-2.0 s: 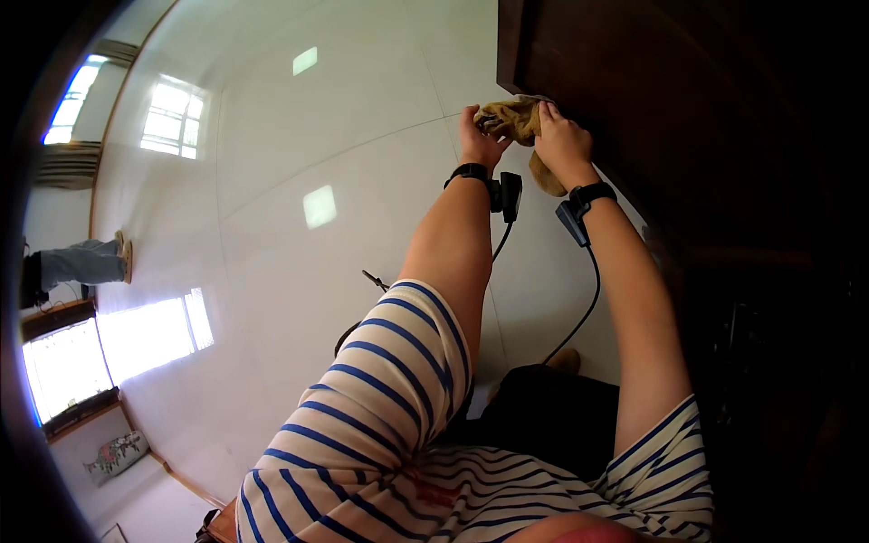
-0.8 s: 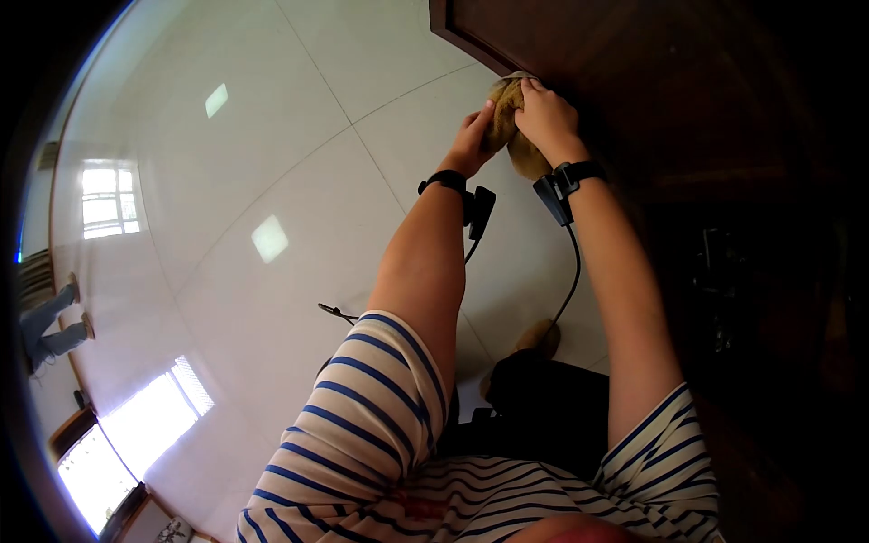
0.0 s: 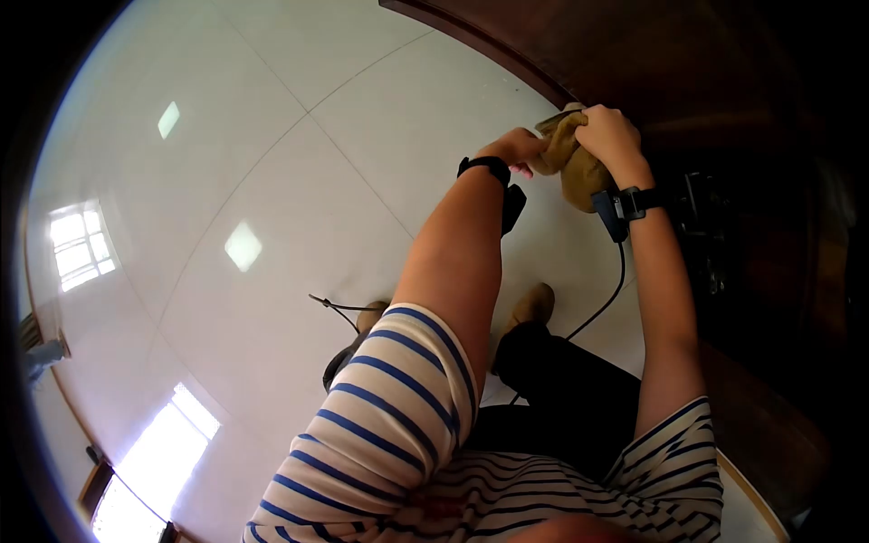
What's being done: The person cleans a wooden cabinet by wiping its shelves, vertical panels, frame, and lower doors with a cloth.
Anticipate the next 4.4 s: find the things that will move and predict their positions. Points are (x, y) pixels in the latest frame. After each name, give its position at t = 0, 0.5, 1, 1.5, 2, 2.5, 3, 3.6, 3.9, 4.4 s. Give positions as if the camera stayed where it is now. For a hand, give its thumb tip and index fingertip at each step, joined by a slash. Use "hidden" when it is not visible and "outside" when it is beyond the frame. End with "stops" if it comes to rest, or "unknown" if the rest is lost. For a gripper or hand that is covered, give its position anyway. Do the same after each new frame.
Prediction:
mustard-yellow cleaning cloth: (570, 153) (535, 106) (521, 94) (517, 97) (517, 139) (531, 148) (481, 34) (531, 50) (596, 17) (680, 61)
left hand: (551, 137)/(545, 150) (509, 106)/(510, 99) (501, 108)/(500, 104) (489, 122)/(488, 114) (506, 83)/(498, 86) (522, 72)/(514, 74) (503, 13)/outside outside outside (616, 64)/(580, 40)
right hand: (586, 128)/(586, 123) (559, 88)/(550, 74) (545, 70)/(540, 63) (543, 76)/(538, 72) (540, 108)/(531, 100) (530, 109)/(517, 95) (518, 26)/outside outside unknown

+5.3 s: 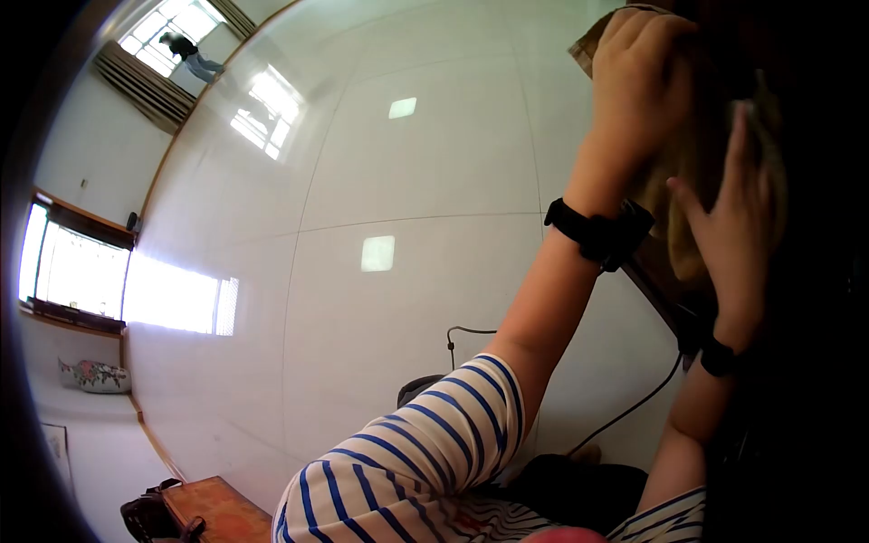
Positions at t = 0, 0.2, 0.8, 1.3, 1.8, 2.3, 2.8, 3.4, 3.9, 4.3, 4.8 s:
mustard-yellow cleaning cloth: (686, 156) (680, 161) (687, 146) (712, 176) (675, 132) (681, 141) (684, 143) (663, 159) (653, 169) (646, 172) (639, 183)
left hand: (683, 50)/(687, 29) (667, 68)/(681, 55) (703, 94)/(670, 31) (733, 73)/(674, 2) (680, 80)/(617, 27) (674, 80)/(632, 50) (670, 98)/(666, 89) (662, 116)/(641, 94) (657, 127)/(637, 101) (648, 129)/(632, 109) (645, 150)/(626, 129)
right hand: (698, 173)/(748, 111) (706, 175)/(706, 103) (723, 144)/(720, 92) (730, 151)/(768, 102) (694, 147)/(699, 75) (692, 148)/(695, 90) (683, 177)/(682, 134) (652, 193)/(671, 182) (635, 202)/(648, 194) (630, 207)/(643, 191) (618, 222)/(629, 205)

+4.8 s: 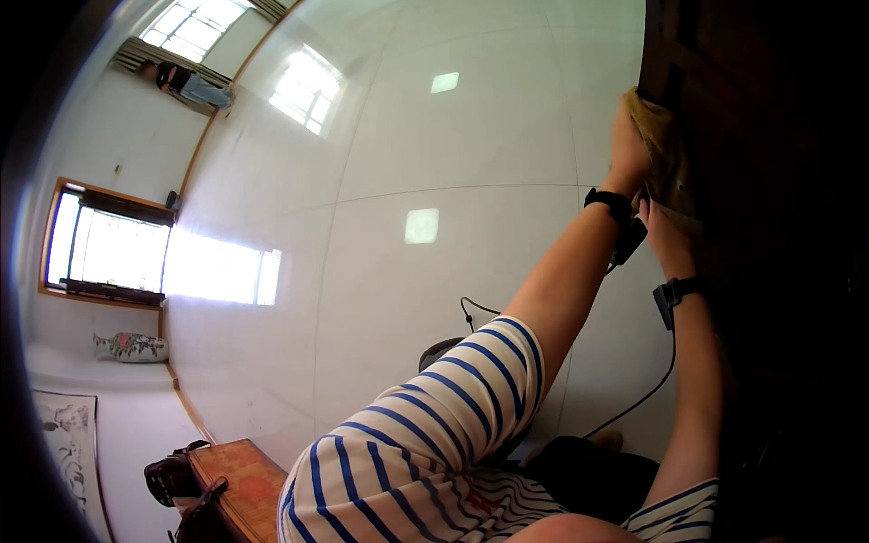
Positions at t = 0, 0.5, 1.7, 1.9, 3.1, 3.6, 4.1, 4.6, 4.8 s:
mustard-yellow cleaning cloth: (664, 156) (658, 160) (656, 170) (656, 168) (657, 187) stops
left hand: (667, 120)/(647, 98) (663, 128)/(643, 107) (664, 138)/(642, 117) (661, 137)/(638, 117) (643, 163)/(630, 155) (642, 165)/(638, 156) (648, 175)/(649, 177) (648, 177)/(656, 181) (647, 169)/(660, 174)
right hand: (644, 197)/(656, 179) (639, 205)/(652, 190) (653, 210)/(652, 188) (651, 211)/(650, 185) (658, 210)/(650, 190) (661, 200)/(657, 185) (660, 205)/(655, 192) (657, 208)/(653, 197) (655, 210)/(653, 199)

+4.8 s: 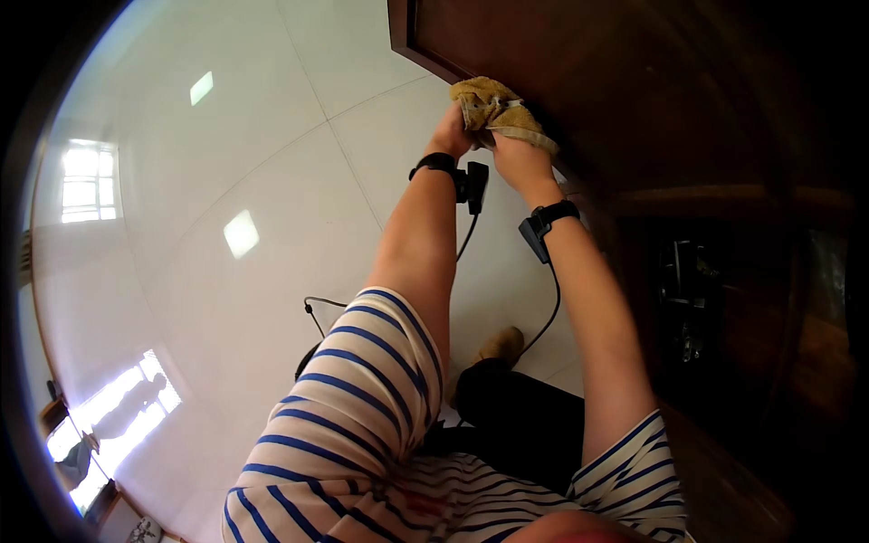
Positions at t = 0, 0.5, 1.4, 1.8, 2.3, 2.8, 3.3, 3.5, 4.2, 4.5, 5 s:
mustard-yellow cleaning cloth: (497, 111) (488, 118) (480, 121) (487, 124) (498, 122) (499, 133) (472, 129) (451, 129) (496, 111) (491, 78) (490, 92)
left hand: (468, 94)/(485, 94) (472, 107)/(481, 102) (469, 117)/(482, 116) (469, 131)/(480, 124) (474, 136)/(475, 138) (471, 167)/(470, 177) (440, 128)/(428, 129) (394, 102)/(383, 104) (439, 34)/(452, 6) (445, 28)/outside (427, 30)/(469, 24)
right hand: (495, 141)/(487, 128) (502, 138)/(501, 140) (489, 142)/(481, 134) (487, 145)/(480, 131) (502, 132)/(503, 113) (514, 128)/(514, 129) (486, 142)/(490, 141) (478, 154)/(467, 152) (518, 121)/(503, 105) (487, 111)/(494, 90) (483, 114)/(493, 108)

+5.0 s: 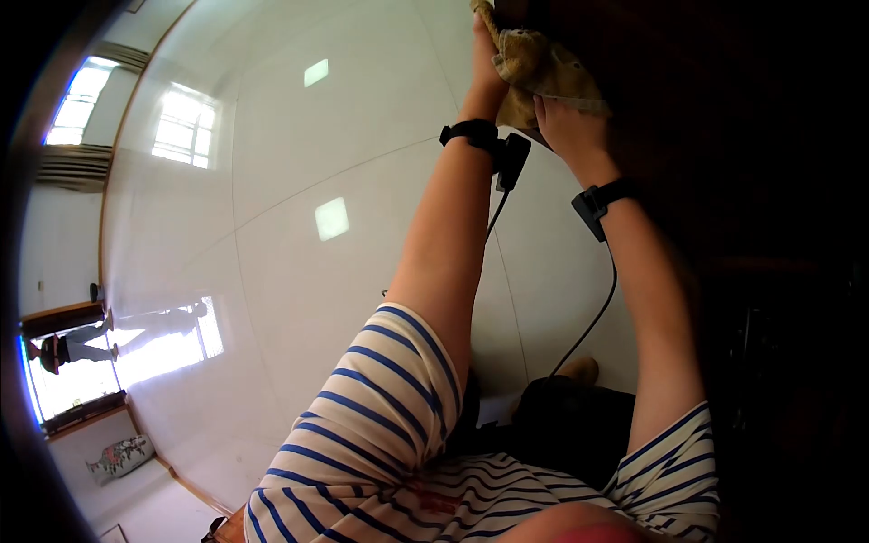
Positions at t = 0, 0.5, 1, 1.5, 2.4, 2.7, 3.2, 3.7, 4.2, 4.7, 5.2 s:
mustard-yellow cleaning cloth: (542, 76) (530, 67) (524, 67) (513, 89) (499, 99) (502, 99) (510, 101) (518, 97) (514, 101) (522, 102) (540, 111)
left hand: (477, 13)/(517, 13) (464, 5)/(506, 7) (454, 13)/(496, 22) (456, 41)/(495, 52) (466, 75)/(493, 73) (474, 81)/(503, 79) (491, 82)/(513, 86) (501, 84)/(522, 97) (499, 84)/(523, 96) (508, 88)/(527, 95) (514, 108)/(532, 117)
right hand: (538, 99)/(550, 97) (512, 100)/(525, 83) (508, 104)/(518, 79) (519, 133)/(511, 104) (520, 125)/(519, 129) (522, 122)/(523, 126) (528, 120)/(524, 121) (531, 120)/(527, 118) (535, 122)/(527, 120) (541, 124)/(537, 124) (553, 125)/(550, 127)

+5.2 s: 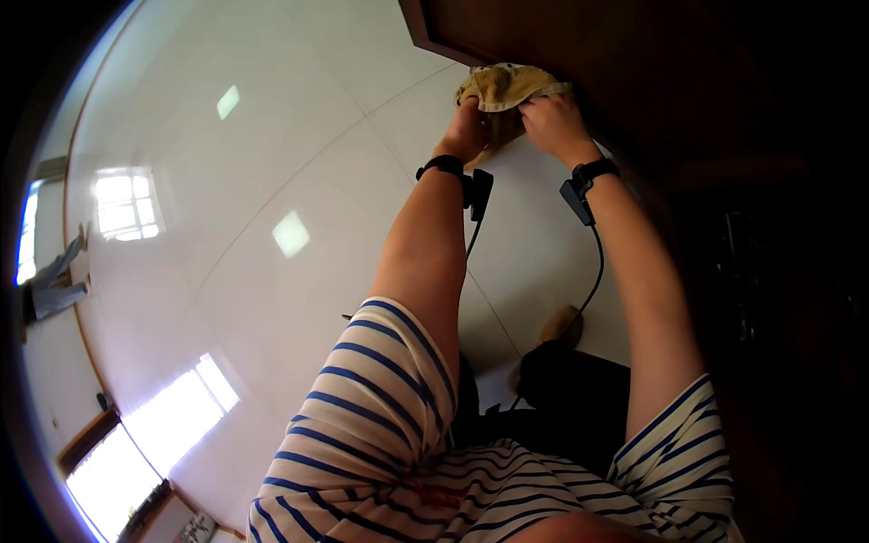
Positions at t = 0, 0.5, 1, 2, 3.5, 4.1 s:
mustard-yellow cleaning cloth: (505, 95) (545, 117) (546, 117) (507, 147) (527, 195) (527, 195)
left hand: (479, 99)/(499, 103) (534, 109)/(557, 113) (539, 107)/(564, 117) (511, 127)/(505, 144) (481, 211)/(479, 219) (472, 189)/(468, 207)
right hand: (528, 113)/(525, 113) (573, 143)/(573, 143) (571, 150)/(571, 149) (529, 159)/(529, 115) (562, 223)/(550, 202) (562, 232)/(568, 192)

